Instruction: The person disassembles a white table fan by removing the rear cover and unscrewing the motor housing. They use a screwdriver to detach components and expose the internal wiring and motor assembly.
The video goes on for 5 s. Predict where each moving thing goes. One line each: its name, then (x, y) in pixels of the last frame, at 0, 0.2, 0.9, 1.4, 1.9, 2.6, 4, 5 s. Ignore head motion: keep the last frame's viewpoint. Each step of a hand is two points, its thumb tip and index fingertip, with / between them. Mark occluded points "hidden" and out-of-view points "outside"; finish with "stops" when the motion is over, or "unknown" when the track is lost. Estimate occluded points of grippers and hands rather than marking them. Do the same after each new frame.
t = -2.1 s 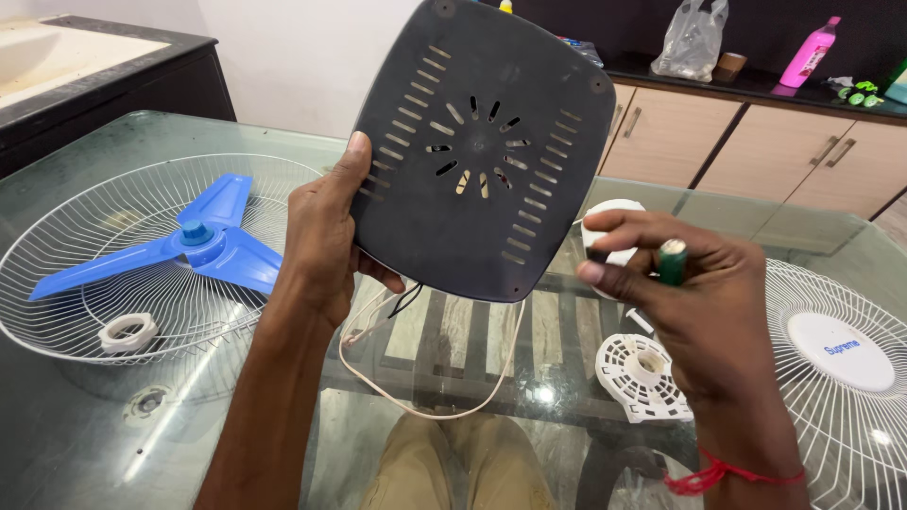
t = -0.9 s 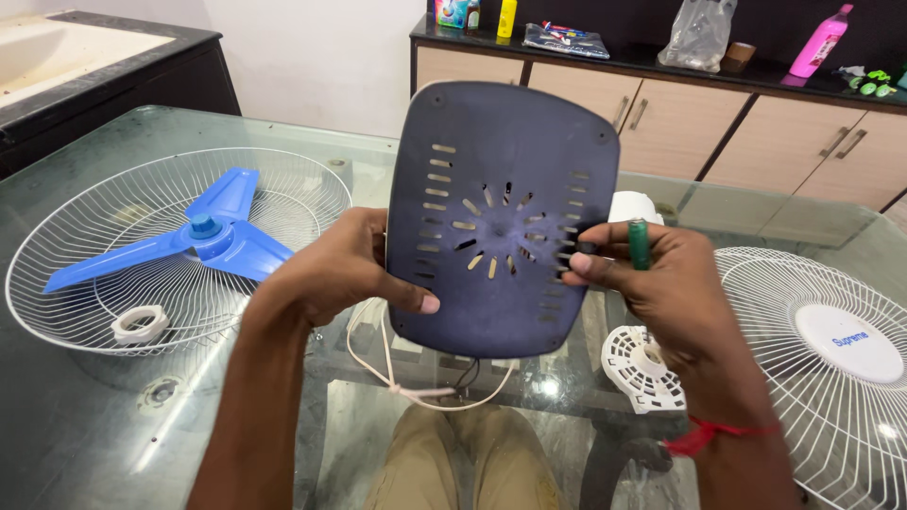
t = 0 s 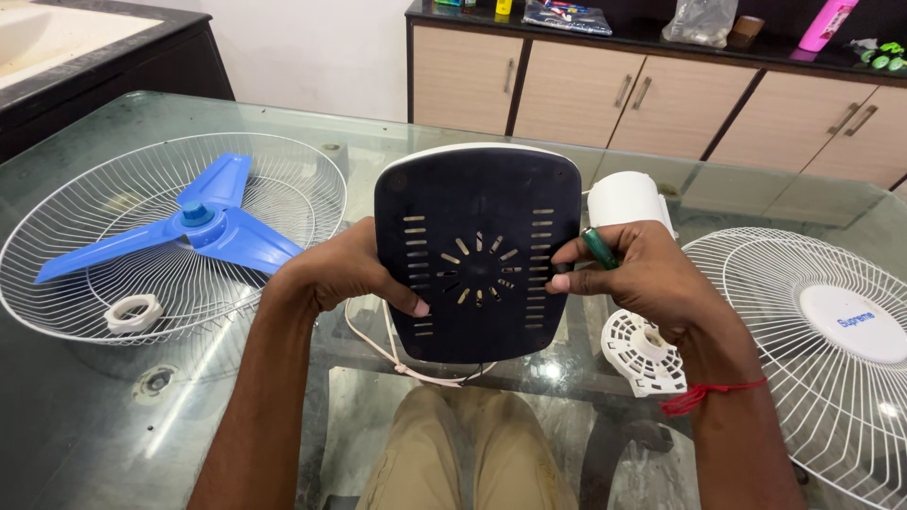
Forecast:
black vented base cover: (479, 258) (479, 264) (480, 294) (473, 299) stops
green screwdriver: (599, 249) (597, 256) (614, 279) (619, 259) (625, 270) (598, 282) (605, 290) (595, 296)
white fan body with motor: (479, 147) (479, 156) (481, 198) (455, 200) stops
small black rubber foot: (563, 266) (562, 277) (583, 299) (554, 272) (549, 293) (527, 274) (241, 359) (247, 367)
left hand: (415, 318)/(435, 260) (414, 319)/(436, 262) (415, 310)/(425, 271) (455, 234)/(450, 186) (528, 292)/(542, 268) (515, 265)/(497, 256) (237, 346)/(232, 345) (234, 332)/(235, 343)
right hand: (558, 288)/(561, 268) (560, 297)/(558, 277) (584, 314)/(583, 295) (551, 296)/(551, 264) (551, 302)/(562, 273) (521, 290)/(535, 266) (531, 290)/(546, 274) (524, 300)/(534, 283)

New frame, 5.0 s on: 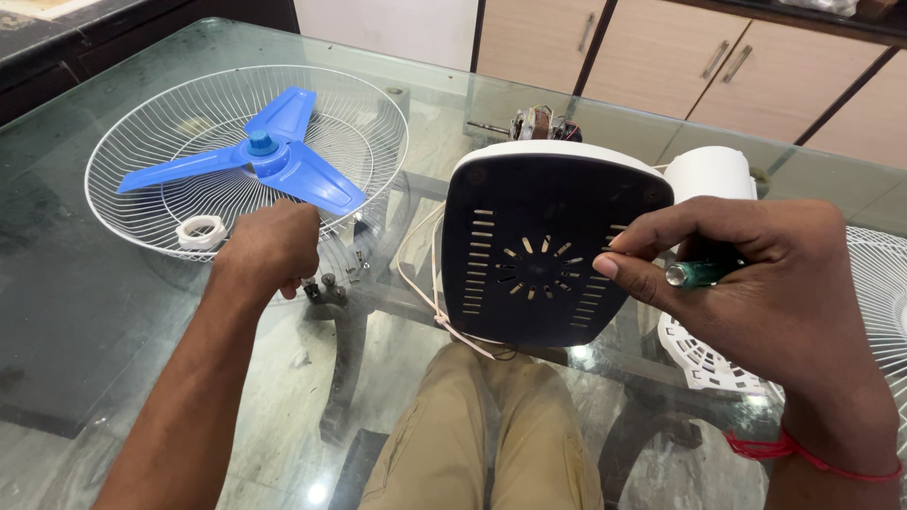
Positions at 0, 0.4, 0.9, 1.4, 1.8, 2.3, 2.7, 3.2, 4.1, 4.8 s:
green screwdriver: (694, 273) (686, 276) (688, 274) (688, 270) (731, 223) (705, 204) (699, 222) (698, 217) (762, 154) (778, 128)
white fan body with motor: (553, 149) (553, 149) (553, 149) (553, 149) (558, 148) (559, 145) (561, 152) (561, 150) (568, 151) (605, 155)
left hand: (295, 265)/(295, 277) (293, 274)/(292, 276) (305, 300)/(302, 298) (312, 298)/(297, 303) (367, 249)/(356, 246) (465, 214)/(451, 176) (463, 195)/(448, 184) (465, 199)/(448, 188) (506, 192)/(489, 136) (555, 238)/(574, 145)
right hand: (608, 268)/(623, 251) (605, 269)/(619, 250) (608, 267)/(623, 251) (606, 268)/(621, 249) (649, 213)/(664, 198) (653, 204)/(671, 168) (649, 226)/(674, 212) (645, 237)/(672, 233) (718, 149)/(700, 135) (778, 94)/(796, 81)

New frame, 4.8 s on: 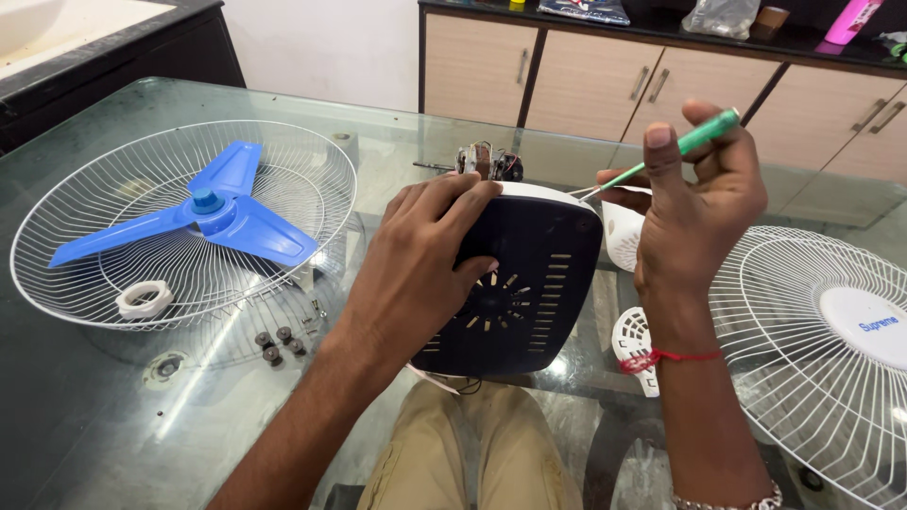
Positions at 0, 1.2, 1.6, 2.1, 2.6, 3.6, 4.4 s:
green screwdriver: (669, 153) (586, 122) (592, 124) (625, 122) (559, 109) (545, 124) (571, 126)
left hand: (491, 269)/(493, 183) (489, 266)/(485, 184) (484, 264)/(482, 185) (489, 265)/(485, 183) (495, 272)/(487, 187) (517, 292)/(493, 197) (522, 283)/(486, 203)
right hand: (660, 125)/(679, 110) (560, 123)/(578, 73) (563, 127)/(592, 65) (597, 111)/(668, 68) (521, 119)/(567, 40) (517, 130)/(549, 74) (541, 123)/(586, 63)

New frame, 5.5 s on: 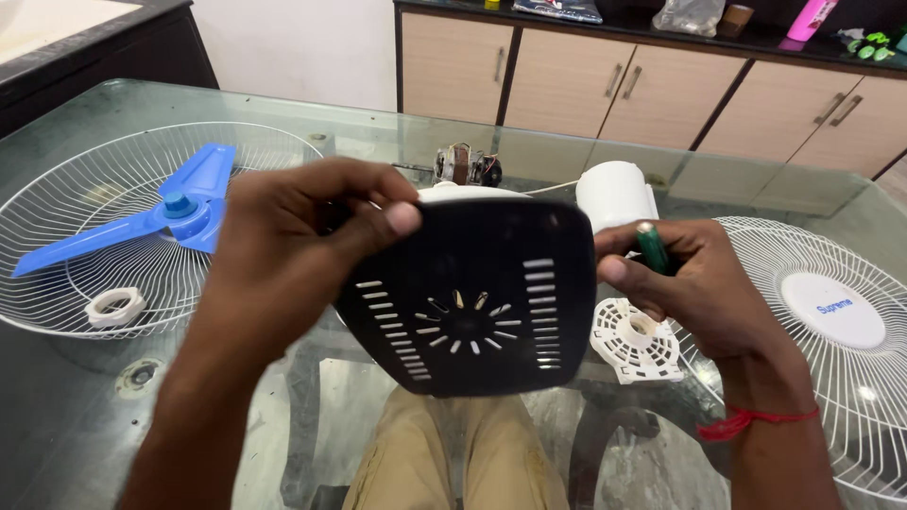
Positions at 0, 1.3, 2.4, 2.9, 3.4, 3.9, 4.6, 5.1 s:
black vented base cover: (468, 302) (747, 220) (869, 334) (867, 333) (828, 314) stops
green screwdriver: (652, 249) hidden (762, 265) (762, 267) (604, 257) (546, 293) (494, 374) (571, 260)
white fan body with motor: (461, 191) (477, 284) (478, 285) (477, 281) (471, 280) (424, 286) (396, 307) (392, 313)
left hand: (407, 218)/(411, 200) (432, 199)/(436, 195) (446, 217)/(436, 188) (446, 206)/(435, 187) (400, 178)/(398, 234) (343, 181)/(365, 194) (320, 192)/(351, 214) (359, 171)/(365, 162)
right hand: (605, 269)/(593, 254) (879, 240)/(852, 248) (757, 287)/(769, 269) (732, 288)/(762, 282) (564, 263)/(555, 248) (504, 304)/(495, 294) (449, 407)/(440, 384) (543, 271)/(556, 256)

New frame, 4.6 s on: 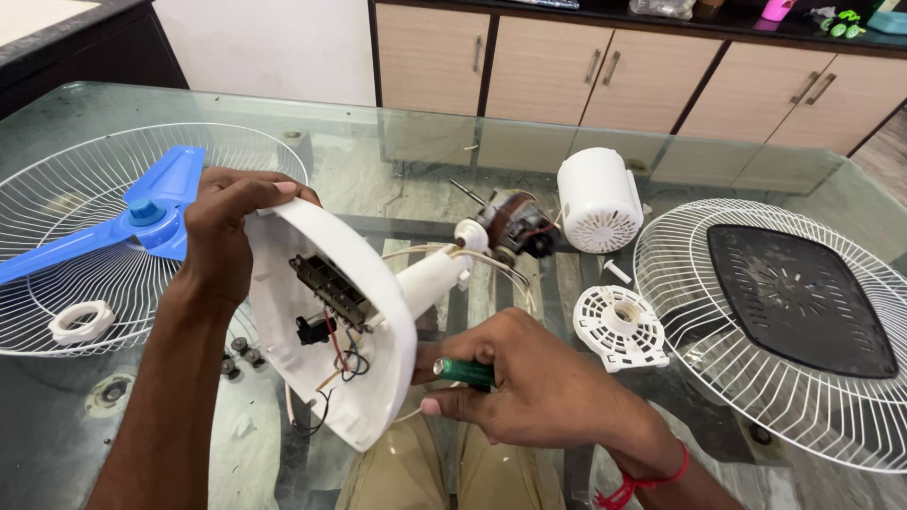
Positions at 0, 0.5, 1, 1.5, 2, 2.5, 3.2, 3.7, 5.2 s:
green screwdriver: (465, 371) (544, 249) (572, 232) (586, 228) (580, 237) (609, 263) (659, 263) (660, 258) (547, 296)
white fan body with motor: (361, 309) (365, 312) (357, 313) (346, 314) (343, 307) (351, 302) (352, 312) (355, 324) (323, 339)
left hand: (276, 192)/(313, 213) (309, 169)/(318, 159) (517, 378)/(509, 293) (433, 296)/(416, 250) (419, 290)/(420, 268) (441, 307)/(449, 290) (450, 345)/(451, 303) (447, 362)/(456, 324) (397, 402)/(445, 331)
right hand: (420, 409)/(411, 384) (516, 261)/(529, 246) (542, 243)/(559, 234) (540, 248)/(569, 218) (534, 269)/(569, 229) (575, 301)/(606, 293) (620, 306)/(647, 288) (616, 290)/(644, 284) (504, 319)/(495, 291)

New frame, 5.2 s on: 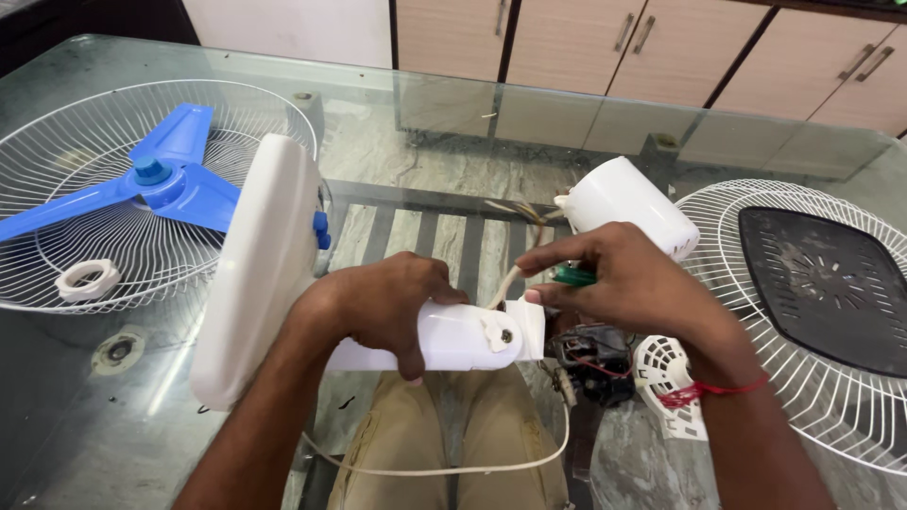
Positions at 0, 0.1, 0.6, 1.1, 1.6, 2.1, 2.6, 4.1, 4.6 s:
green screwdriver: (572, 276) (561, 278) (524, 308) (511, 305) (583, 216) (673, 206) (574, 289) (532, 364) (522, 356)
white fan body with motor: (333, 312) (328, 314) (309, 342) (297, 364) (298, 358) (274, 356) (286, 356) (281, 359) (278, 362)
left hand: (408, 380)/(460, 308) (404, 389)/(458, 311) (390, 418)/(442, 337) (450, 433)/(434, 359) (453, 427)/(446, 373) (422, 427)/(422, 376) (451, 343)/(451, 314) (436, 415)/(433, 372) (430, 425)/(426, 380)
right hand: (525, 299)/(516, 269) (519, 300)/(508, 267) (491, 332)/(487, 307) (480, 328)/(476, 302) (589, 176)/(562, 203) (767, 144)/(676, 159) (554, 285)/(540, 270) (517, 360)/(511, 363) (496, 376)/(518, 333)

